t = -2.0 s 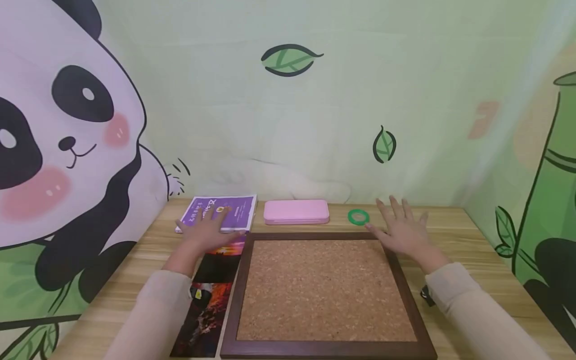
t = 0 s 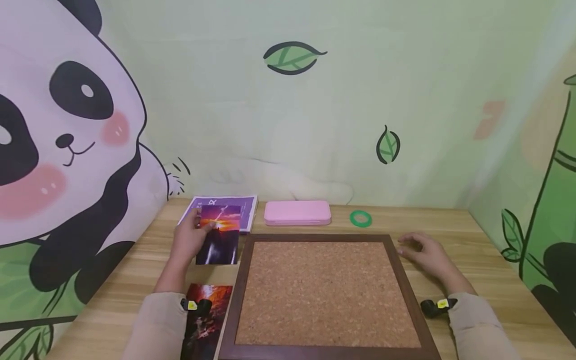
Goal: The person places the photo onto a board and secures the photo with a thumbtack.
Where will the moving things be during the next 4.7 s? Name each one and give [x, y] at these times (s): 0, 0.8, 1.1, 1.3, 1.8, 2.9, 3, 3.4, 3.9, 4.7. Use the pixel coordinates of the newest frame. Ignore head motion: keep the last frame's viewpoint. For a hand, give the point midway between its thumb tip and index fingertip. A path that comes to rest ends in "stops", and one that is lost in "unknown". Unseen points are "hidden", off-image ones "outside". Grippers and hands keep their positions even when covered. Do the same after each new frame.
purple sunset photo: [219, 234] [260, 240] [269, 253] [271, 259] [273, 266] [273, 267] [273, 267] [273, 266] [272, 267] [278, 274]
left hand: [212, 213] [246, 218] [258, 226] [262, 230] [266, 235] [265, 236] [265, 236] [265, 236] [265, 239] [265, 245]
right hand: [386, 240] [386, 243] [386, 243] [387, 244] [388, 244] [389, 240] [387, 240] [387, 240] [388, 240] [380, 229]

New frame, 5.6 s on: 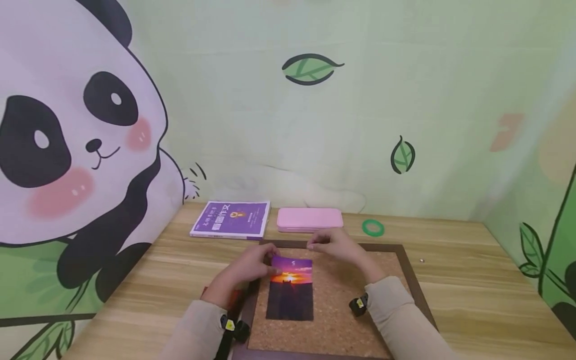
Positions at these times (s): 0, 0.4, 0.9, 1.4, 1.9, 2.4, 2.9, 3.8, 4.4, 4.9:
metal thumbtack: [308, 249] [293, 263] stops
right hand: [304, 242] [290, 252] stops

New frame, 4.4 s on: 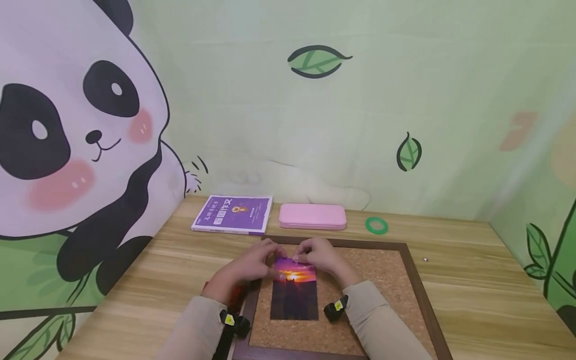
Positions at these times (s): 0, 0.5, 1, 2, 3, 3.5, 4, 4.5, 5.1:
purple sunset photo: [294, 288] [296, 288] [297, 289] [300, 289] [302, 290] [306, 292] [311, 292] stops
left hand: [283, 260] [282, 260] [283, 259] [282, 259] [282, 260] [281, 259] [282, 260] [282, 260] [268, 251]
right hand: [291, 252] [291, 252] [292, 251] [292, 251] [292, 252] [291, 242] [332, 235] [388, 235] [407, 238]

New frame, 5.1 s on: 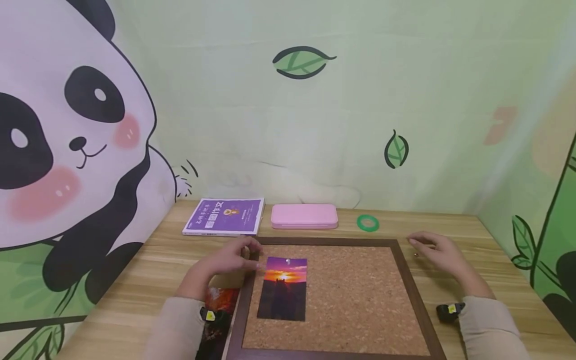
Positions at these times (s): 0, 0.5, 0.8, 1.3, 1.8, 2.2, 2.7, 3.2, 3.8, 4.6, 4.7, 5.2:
red autumn forest photo: [217, 323] [214, 321] [219, 298] [219, 291] [219, 290] [222, 278] [217, 253] [259, 258] [293, 276] [336, 282] [337, 281] [341, 281]
left hand: [260, 253] [229, 266] [233, 255] [225, 258] [223, 262] [222, 246] [211, 228] [241, 232] [276, 244] [314, 250] stops
right hand: [397, 234] [402, 245] [400, 247] [401, 248] [401, 248] [402, 248] [402, 245] stops

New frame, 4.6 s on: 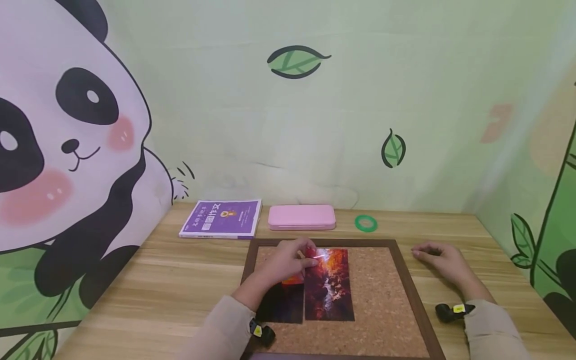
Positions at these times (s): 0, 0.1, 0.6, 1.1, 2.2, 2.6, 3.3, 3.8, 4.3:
metal thumbtack: hidden hidden hidden [375, 243] [332, 244] [328, 262] stops
right hand: [400, 245] [400, 245] [398, 243] [365, 236] [325, 237] [322, 255] stops

